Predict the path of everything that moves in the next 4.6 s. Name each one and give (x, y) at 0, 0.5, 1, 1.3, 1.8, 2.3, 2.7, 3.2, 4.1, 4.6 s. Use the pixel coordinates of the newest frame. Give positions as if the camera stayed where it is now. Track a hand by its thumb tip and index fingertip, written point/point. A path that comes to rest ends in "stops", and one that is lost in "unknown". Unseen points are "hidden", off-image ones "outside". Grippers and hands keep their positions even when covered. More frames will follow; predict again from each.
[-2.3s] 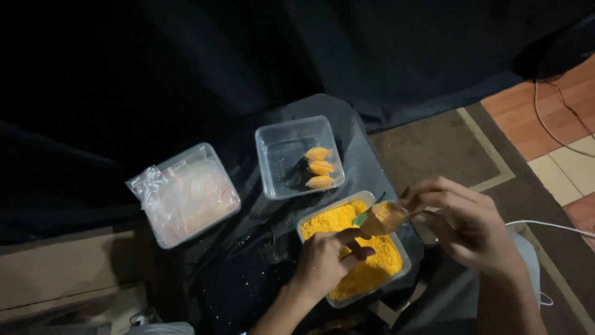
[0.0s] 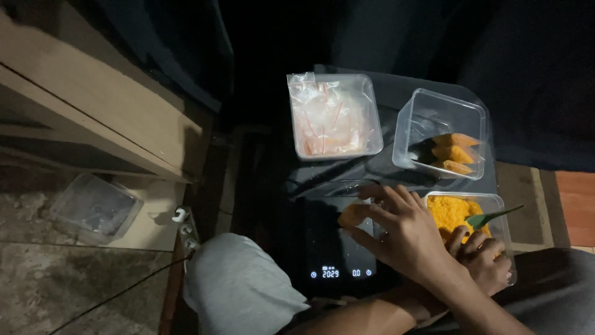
small clear bag of orange crumbs: (353, 215) (355, 219) (360, 226) (363, 229) (364, 233) (393, 229) (522, 222) (553, 232) (543, 234) (534, 235)
right hand: (346, 227)/(351, 211) (355, 231)/(356, 210) (366, 235)/(366, 217) (371, 240)/(368, 227) (372, 245)/(372, 230) (420, 237)/(412, 226) (547, 228)/(552, 213) (580, 239)/(579, 234) (563, 243)/(556, 229) (551, 237)/(541, 227)

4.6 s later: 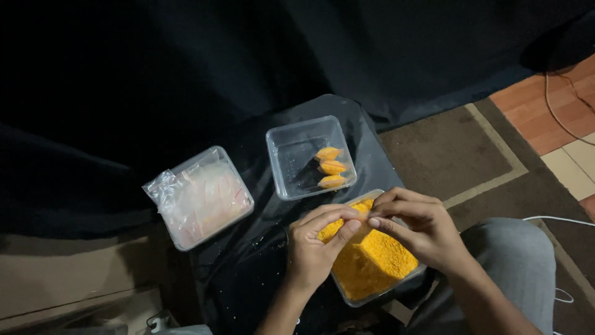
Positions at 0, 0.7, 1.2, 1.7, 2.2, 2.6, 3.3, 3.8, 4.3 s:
small clear bag of orange crumbs: (359, 230) (356, 230) (355, 226) (355, 224) (351, 224) (356, 224) (351, 237) (352, 231) (347, 198)
left hand: (358, 222)/(360, 214) (358, 226)/(358, 215) (353, 224)/(353, 218) (349, 220)/(350, 214) (352, 228)/(352, 221) (355, 225)/(354, 219) (351, 224)/(350, 222) (349, 224)/(350, 217) (330, 215)/(314, 182)
right hand: (375, 225)/(366, 217) (372, 230)/(365, 222) (363, 228)/(358, 218) (368, 222)/(361, 214) (355, 230)/(349, 220) (359, 223)/(360, 215) (359, 239)/(379, 244) (359, 235)/(368, 231) (354, 188)/(357, 186)

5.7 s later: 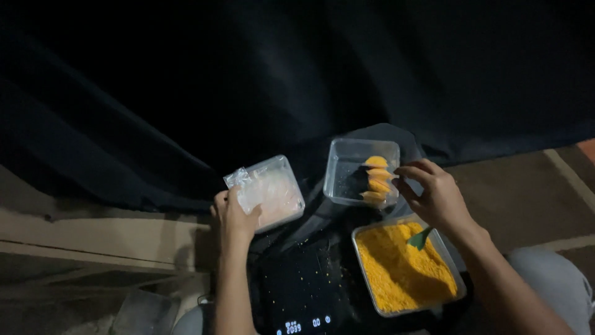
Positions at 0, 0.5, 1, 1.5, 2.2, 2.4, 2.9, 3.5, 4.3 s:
small clear zip bag: hidden (244, 189) (342, 208) (355, 219) (361, 226) (365, 242) (351, 257) (362, 244) (380, 242)
green plastic spoon: (422, 237) (422, 237) (422, 237) (422, 237) (422, 237) (422, 237) (415, 230) (421, 220) (422, 214)
left hand: (260, 210)/(240, 190) (254, 198)/(245, 185) (345, 218)/(334, 194) (366, 236)/(365, 194) (380, 250)/(368, 190) (387, 251)/(381, 208) (357, 233)/(358, 236) (390, 245)/(377, 242) (405, 247)/(393, 242)
right hand: (397, 186)/(393, 174) (396, 186)/(394, 173) (334, 230)/(337, 196) (350, 245)/(353, 204) (361, 244)/(358, 214) (364, 242)/(366, 230) (416, 215)/(420, 208) (426, 204)/(427, 211) (436, 199)/(429, 199)

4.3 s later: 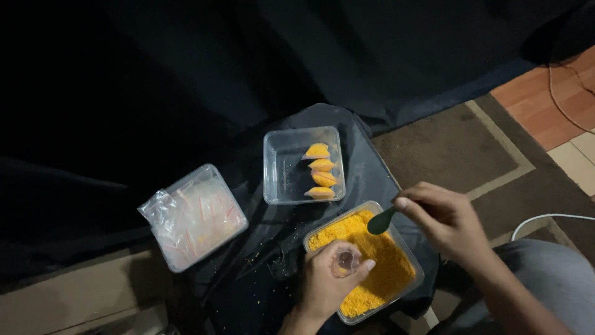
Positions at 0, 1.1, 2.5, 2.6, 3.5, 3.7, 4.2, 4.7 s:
green plastic spoon: (384, 219) (370, 229) (373, 230) (376, 224) (378, 215) (380, 235) (383, 220) (376, 214)
right hand: (398, 208)/(390, 206) (373, 217)/(370, 218) (377, 221)/(370, 215) (379, 216)/(373, 210) (392, 212)/(383, 205) (378, 228)/(373, 227) (391, 206)/(387, 204) (393, 215)/(384, 208)

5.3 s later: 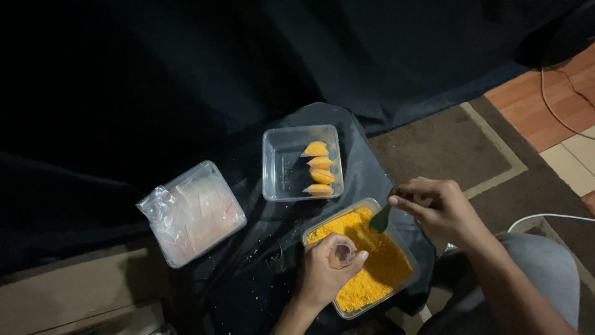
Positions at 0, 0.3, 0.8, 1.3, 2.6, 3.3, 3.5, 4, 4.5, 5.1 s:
green plastic spoon: (382, 217) (378, 219) (378, 239) (382, 220) (369, 218) (377, 226) (380, 215) (373, 214) (377, 238) (361, 234)
right hand: (393, 204)/(387, 201) (397, 205)/(390, 205) (377, 230)/(372, 230) (386, 209)/(384, 204) (392, 202)/(391, 206) (381, 214)/(375, 209) (390, 199)/(386, 198) (387, 205)/(381, 200) (378, 224)/(372, 218) (382, 218)/(373, 212)

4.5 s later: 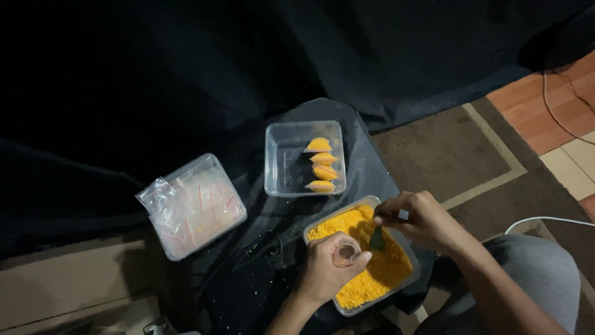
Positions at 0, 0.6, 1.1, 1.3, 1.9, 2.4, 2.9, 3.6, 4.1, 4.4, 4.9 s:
small clear zip bag: (345, 254) (346, 253) (344, 253) (345, 251) (346, 252) (335, 246) (345, 254) (343, 252) (342, 253) (344, 250) (347, 250)
green plastic spoon: (377, 234) (363, 231) (369, 235) (371, 229) (364, 226) (369, 232) (381, 211) (368, 232) (371, 242) (377, 226) (363, 227)
left hand: (370, 255)/(359, 253) (368, 255)/(356, 255) (369, 253)/(359, 252) (368, 253)/(359, 252) (369, 254)/(361, 250) (359, 247)/(351, 245) (369, 251)/(359, 251) (369, 251)/(359, 248) (368, 251)/(358, 247) (368, 250)/(359, 247) (371, 253)/(364, 242)
right hand: (378, 221)/(372, 215) (385, 214)/(376, 208) (371, 224)/(366, 219) (374, 217)/(369, 211) (389, 212)/(380, 206) (369, 222)/(364, 217) (393, 196)/(390, 193) (376, 223)/(371, 218) (374, 236)/(366, 230) (385, 212)/(378, 207) (388, 213)/(380, 207)

